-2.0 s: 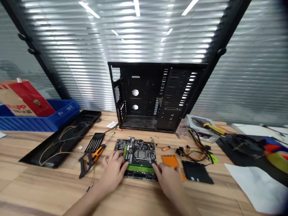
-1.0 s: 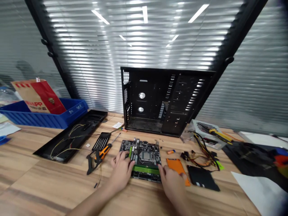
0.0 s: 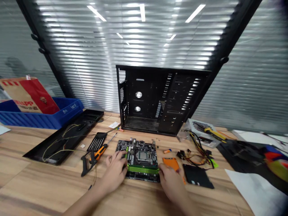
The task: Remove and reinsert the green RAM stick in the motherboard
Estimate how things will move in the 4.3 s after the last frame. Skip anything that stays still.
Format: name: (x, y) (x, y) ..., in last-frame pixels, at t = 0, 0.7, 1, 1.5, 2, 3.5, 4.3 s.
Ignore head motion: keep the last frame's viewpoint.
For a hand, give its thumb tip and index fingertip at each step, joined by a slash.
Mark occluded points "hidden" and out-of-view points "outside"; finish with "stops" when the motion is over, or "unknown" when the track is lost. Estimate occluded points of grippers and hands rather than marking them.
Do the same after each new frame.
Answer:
left hand: (124, 167)/(127, 169) (122, 167)/(126, 169) (127, 162)/(126, 165) (130, 161)/(126, 168) (129, 161)/(126, 168) (95, 146)/(98, 146) (98, 145)/(100, 146)
right hand: (164, 171)/(159, 173) (163, 171)/(158, 173) (159, 165)/(160, 175) (157, 163)/(159, 174) (156, 164)/(157, 172) (158, 164)/(160, 174) (158, 165)/(160, 175)

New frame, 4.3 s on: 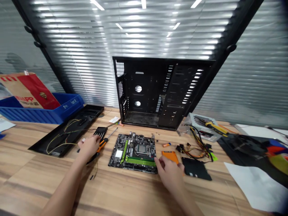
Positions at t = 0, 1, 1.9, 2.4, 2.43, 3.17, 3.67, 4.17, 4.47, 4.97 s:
small precision screwdriver: hidden hidden hidden hidden hidden (152, 163) (145, 163) hidden hidden hidden
left hand: (98, 139)/(100, 140) (94, 138)/(94, 140) (94, 137)/(94, 141) (91, 137)/(92, 138) (92, 136)/(92, 138) (152, 164)/(149, 171) (111, 128)/(110, 130) (111, 126)/(113, 124) (110, 126)/(112, 123) (111, 127)/(111, 125)
right hand: (156, 157)/(158, 167) (157, 157)/(159, 168) (156, 158)/(158, 168) (156, 158)/(158, 167) (156, 158)/(158, 167) (143, 172)/(142, 172) (147, 164)/(143, 162) (129, 141)/(127, 141) (118, 125)/(117, 124) (115, 122)/(115, 123)

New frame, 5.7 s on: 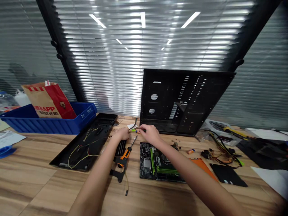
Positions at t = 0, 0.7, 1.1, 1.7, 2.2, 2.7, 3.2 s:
small precision screwdriver: hidden (212, 182) (211, 191) (204, 176) (206, 171) (207, 176) (209, 178)
left hand: (131, 135)/(128, 131) (158, 154)/(156, 151) (202, 194)/(199, 183) (192, 189)/(194, 179) (187, 185)/(189, 178) (185, 182)/(183, 178) (183, 181)/(181, 177)
right hand: (140, 130)/(138, 129) (209, 173)/(210, 178) (205, 180)/(206, 181) (202, 174)/(199, 174) (204, 170)/(200, 172) (203, 175)/(200, 176) (204, 177)/(201, 181)

